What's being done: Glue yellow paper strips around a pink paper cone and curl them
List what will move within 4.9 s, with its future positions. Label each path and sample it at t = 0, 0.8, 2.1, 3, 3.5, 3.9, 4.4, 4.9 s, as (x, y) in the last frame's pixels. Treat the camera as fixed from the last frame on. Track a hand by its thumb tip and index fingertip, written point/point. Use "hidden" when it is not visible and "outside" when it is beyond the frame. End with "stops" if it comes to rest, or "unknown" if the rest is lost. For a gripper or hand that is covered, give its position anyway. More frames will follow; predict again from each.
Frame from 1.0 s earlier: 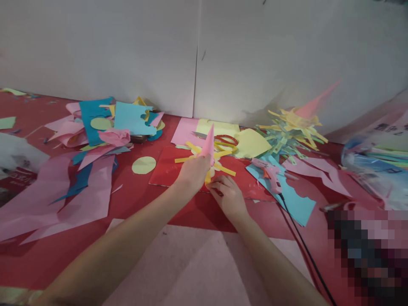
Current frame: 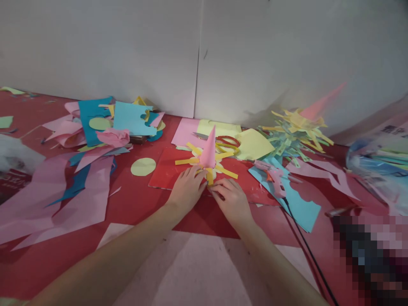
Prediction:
right hand: (214, 190)/(210, 191) (217, 186)/(214, 180) (217, 187)/(210, 178) (221, 186)/(213, 179) (220, 187)/(212, 181) (220, 187)/(213, 180) (214, 188)/(209, 176) (215, 188)/(209, 176)

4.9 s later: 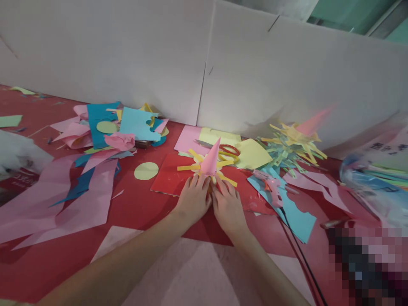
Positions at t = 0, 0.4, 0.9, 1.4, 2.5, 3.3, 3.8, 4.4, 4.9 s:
pink paper cone with yellow strips: (210, 166) (210, 165) (209, 165) (209, 164) (210, 164) (210, 164) (211, 162) (212, 161) (212, 151)
left hand: (208, 193)/(209, 178) (208, 192)/(210, 179) (209, 192)/(210, 178) (208, 193)/(209, 179) (217, 199)/(225, 186) (217, 200)/(229, 189) (208, 179)/(215, 168) (218, 138)/(216, 141) (208, 124)/(209, 125)
right hand: (216, 195)/(210, 183) (215, 194)/(210, 182) (215, 194)/(210, 181) (215, 193)/(211, 181) (232, 181)/(228, 187) (230, 183)/(229, 191) (244, 179)/(241, 186) (247, 171)/(242, 183) (249, 170)/(250, 171)

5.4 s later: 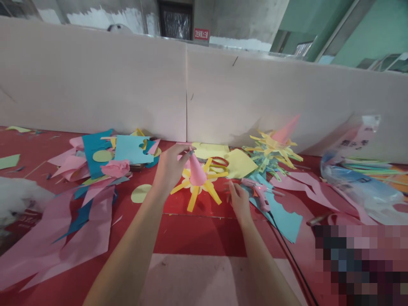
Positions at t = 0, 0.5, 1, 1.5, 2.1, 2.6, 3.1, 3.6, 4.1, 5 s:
pink hot glue gun: (259, 190) (259, 190) (259, 190) (258, 189) (259, 189) (265, 181) (238, 178) (232, 182) (233, 182) (228, 182)
left hand: (190, 152)/(195, 151) (196, 157)/(202, 155) (199, 158)/(207, 157) (203, 164)/(207, 156) (206, 170)/(205, 163) (193, 167)/(194, 158) (189, 187)/(192, 190) (190, 190)/(194, 187) (189, 193)/(194, 187) (201, 198)/(198, 191)
right hand: (231, 182)/(225, 188) (223, 185)/(221, 196) (227, 184)/(224, 189) (256, 184)/(252, 186) (262, 193)/(263, 199) (267, 188)/(269, 191) (234, 185)/(237, 188) (225, 191)/(235, 186) (226, 192)/(235, 185) (226, 192)/(232, 186)

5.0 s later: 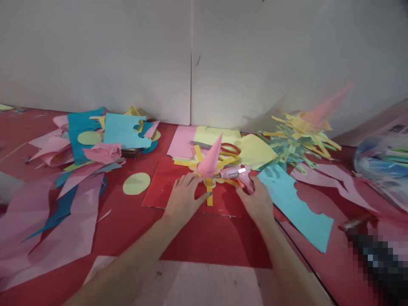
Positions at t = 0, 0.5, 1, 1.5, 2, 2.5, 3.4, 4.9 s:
pink paper cone with yellow strips: (210, 163) (210, 163) (209, 164) (209, 163) (209, 163) (209, 163) (218, 165) (206, 161)
pink hot glue gun: (239, 173) (238, 175) (238, 175) (237, 174) (238, 174) (239, 174) (284, 167) (281, 166)
left hand: (207, 192)/(204, 183) (207, 197)/(204, 181) (208, 197)/(204, 185) (206, 196)/(205, 182) (205, 197)/(209, 199) (207, 196)/(209, 194) (218, 121)/(216, 126) (226, 123)/(220, 125)
right hand: (237, 186)/(245, 179) (236, 186)/(244, 177) (236, 186)/(244, 178) (236, 186)/(244, 178) (235, 185)/(244, 179) (236, 186)/(245, 178) (272, 174)/(277, 179) (268, 174)/(273, 180)

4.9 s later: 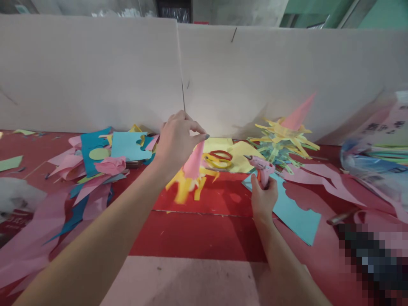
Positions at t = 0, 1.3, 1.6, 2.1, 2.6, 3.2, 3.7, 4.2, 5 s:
pink paper cone with yellow strips: (193, 166) (197, 165) (190, 166) (195, 172) (202, 173) (197, 171) (197, 179) (197, 179) (206, 174)
left hand: (207, 135)/(203, 136) (207, 129)/(206, 131) (209, 127)/(202, 132) (209, 124)/(202, 131) (211, 125)/(205, 131) (213, 129)/(204, 136) (206, 141)/(207, 137) (203, 144)/(200, 146) (212, 149)/(208, 148)

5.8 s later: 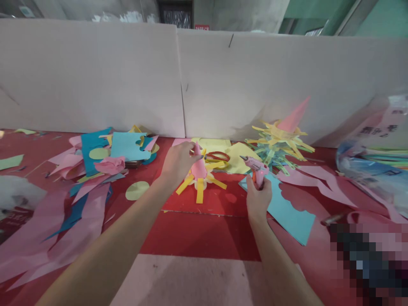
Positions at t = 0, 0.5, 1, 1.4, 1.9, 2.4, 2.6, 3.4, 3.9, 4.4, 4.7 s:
pink hot glue gun: (257, 167) (257, 167) (252, 167) (238, 171) (233, 173) (229, 176) (230, 176) (229, 176) (226, 177) stops
left hand: (203, 156)/(201, 156) (200, 159)/(198, 148) (188, 185)/(183, 171) (184, 186)/(183, 174) (197, 195)/(195, 186) (197, 198)/(196, 185) (198, 199)/(198, 186) (201, 203)/(205, 189) (200, 204)/(208, 196) stops
right hand: (250, 176)/(255, 180) (250, 176)/(255, 182) (245, 176)/(250, 179) (231, 179)/(240, 178) (226, 182)/(238, 176) (224, 186)/(236, 179) (224, 186)/(235, 179) (223, 187)/(235, 179) (226, 187)/(232, 179) stops

